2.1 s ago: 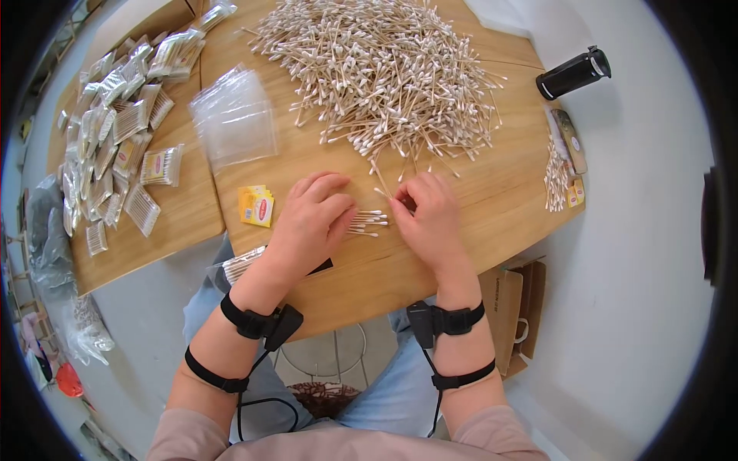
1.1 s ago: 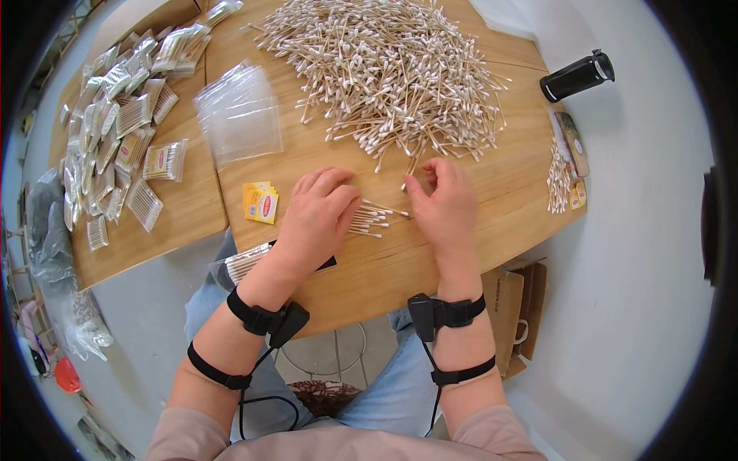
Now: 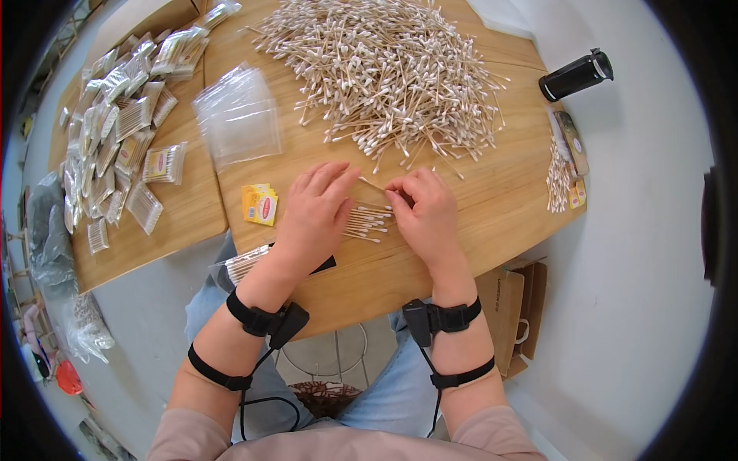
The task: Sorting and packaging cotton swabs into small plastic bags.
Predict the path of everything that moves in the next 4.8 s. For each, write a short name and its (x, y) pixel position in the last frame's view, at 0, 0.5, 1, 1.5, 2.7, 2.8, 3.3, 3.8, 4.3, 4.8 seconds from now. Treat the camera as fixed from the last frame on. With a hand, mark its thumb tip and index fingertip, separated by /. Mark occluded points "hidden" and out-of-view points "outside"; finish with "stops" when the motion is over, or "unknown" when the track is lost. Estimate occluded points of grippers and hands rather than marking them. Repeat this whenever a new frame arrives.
row of cotton swabs: (364, 221) (364, 221) (370, 216) (360, 219) (359, 208) (356, 201) (355, 206) (353, 207) (356, 207) (360, 207)
left hand: (346, 198)/(353, 175) (352, 204)/(357, 187) (360, 220)/(373, 190) (341, 196)/(358, 167) (364, 242)/(357, 185) (363, 234)/(355, 179) (365, 239)/(361, 186) (370, 250)/(369, 196) unknown
right hand: (395, 193)/(396, 191) (394, 200)/(394, 198) (398, 208)/(396, 202) (393, 188)/(374, 171) (418, 167)/(396, 156) (415, 167)/(391, 157) (412, 167)/(388, 161) (410, 169)/(391, 181) (407, 192)/(394, 208) (387, 211)/(382, 222)

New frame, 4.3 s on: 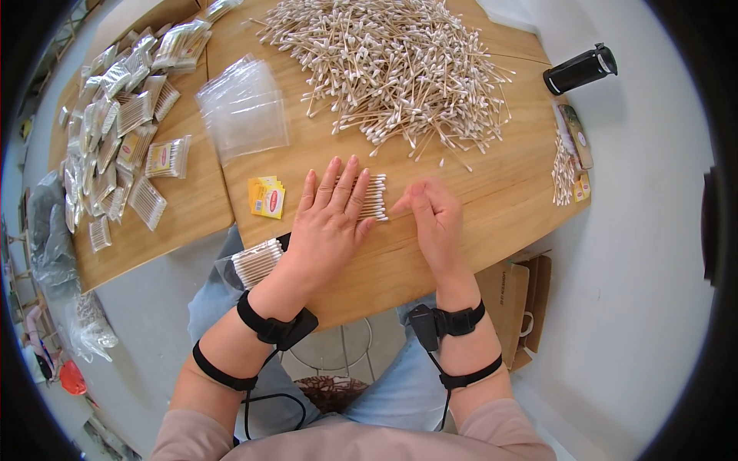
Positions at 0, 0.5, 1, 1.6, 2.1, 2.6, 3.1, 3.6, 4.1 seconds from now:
single cotton swab: hidden hidden hidden hidden (373, 176) (375, 177) (371, 152) hidden hidden
right hand: (415, 184)/(402, 200) (395, 203)/(390, 214) (396, 192)/(392, 205) (393, 190)/(394, 202) (391, 187)/(393, 196) (395, 180)/(394, 189) (384, 184)/(385, 174) (367, 229)/(380, 186) (368, 221)/(376, 179)

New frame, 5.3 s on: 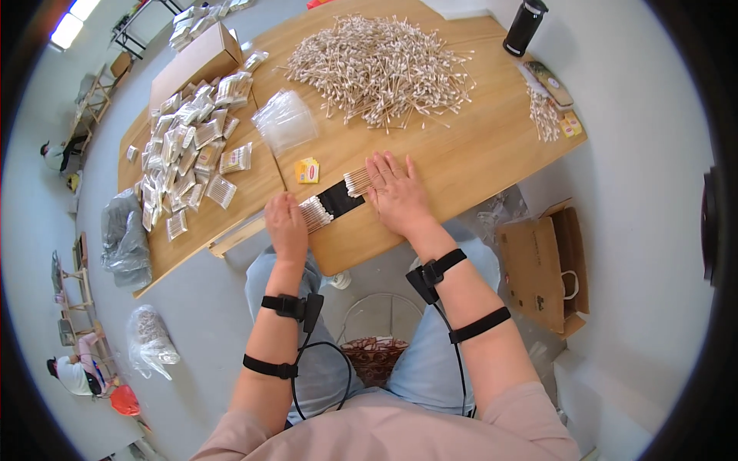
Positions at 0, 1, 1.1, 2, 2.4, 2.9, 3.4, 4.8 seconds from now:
row of cotton swabs: (360, 181) (334, 197) (333, 197) (331, 197) (330, 201) (323, 204) (328, 202) hidden
left hand: (296, 198)/(295, 192) (281, 205)/(288, 209) (281, 205)/(288, 209) (306, 212)/(303, 197) (284, 209)/(288, 217) (286, 209)/(291, 214) (285, 222)/(282, 209) (301, 229)/(296, 197)
right hand: (372, 189)/(372, 160) (343, 203)/(341, 174) (343, 203)/(342, 174) (343, 201)/(341, 173) (342, 203)/(339, 175) (331, 211)/(328, 182) (338, 216)/(342, 172) unknown

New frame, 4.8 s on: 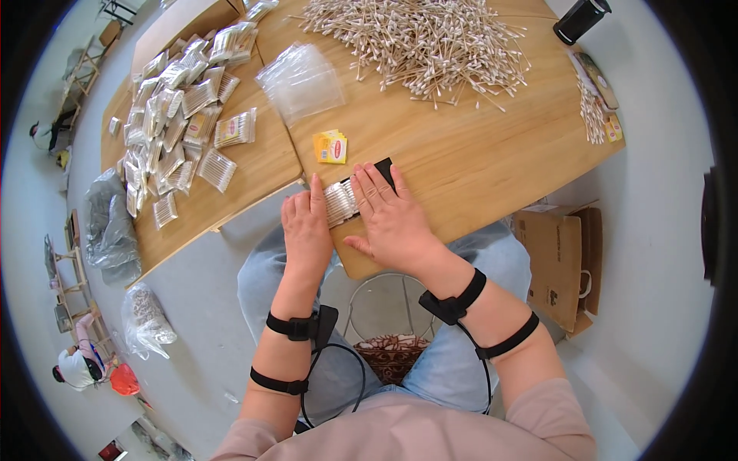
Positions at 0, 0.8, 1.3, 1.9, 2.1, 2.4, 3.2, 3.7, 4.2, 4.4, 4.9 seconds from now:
small clear bag of cotton swabs: (336, 204) (332, 208) (326, 209) (310, 218) (286, 231) (273, 250) (396, 127) (400, 122) (401, 105) (403, 100) (398, 96)
left hand: (318, 214)/(314, 176) (320, 218)/(313, 177) (304, 223)/(304, 180) (298, 226)/(292, 189) (275, 243)/(267, 209) (268, 262)/(261, 221) (407, 156)/(420, 139) (410, 158)/(424, 143) (404, 114)/(408, 102) (399, 108)/(402, 96) (391, 98)/(393, 87)

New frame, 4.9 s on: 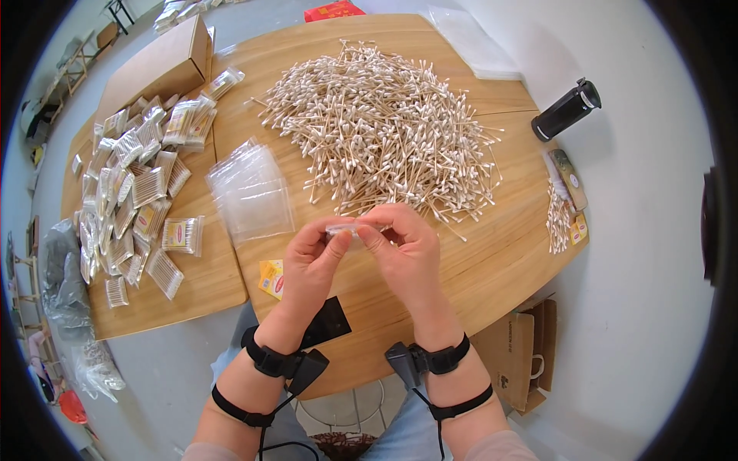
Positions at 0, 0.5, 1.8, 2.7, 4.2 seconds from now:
small clear bag of cotton swabs: (352, 235) (350, 234) (348, 238) (346, 240) (351, 252)
left hand: (345, 236)/(348, 219) (338, 232)/(342, 229) (340, 226)/(344, 222) (334, 226)/(341, 225) (343, 236)/(343, 239)
right hand: (360, 228)/(363, 222) (358, 229)/(360, 229) (357, 223)/(360, 230) (354, 233)/(360, 232) (363, 240)/(368, 240)

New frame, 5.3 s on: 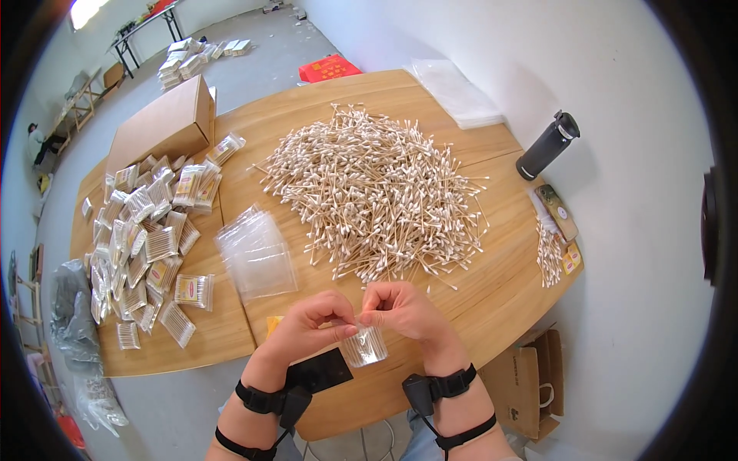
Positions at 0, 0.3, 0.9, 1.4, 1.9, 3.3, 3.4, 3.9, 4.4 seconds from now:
small clear bag of cotton swabs: (364, 343) (368, 340) (365, 349) (357, 318) (356, 303) (331, 293) (329, 294) (331, 297) (326, 293)
left hand: (354, 328)/(350, 321) (355, 327)/(345, 326) (352, 322)/(345, 321) (361, 308)/(346, 280) (362, 315)/(349, 273) (327, 279)/(320, 285) (329, 285)/(318, 285) (344, 296)/(335, 270) (340, 294)/(331, 266)
right hand: (361, 317)/(371, 316) (366, 316)/(374, 314) (370, 328)/(374, 321) (365, 295)/(369, 291) (359, 289)/(362, 285) (346, 291)/(347, 277) (349, 288)/(345, 277) (345, 290)/(337, 271) (340, 288)/(336, 272)

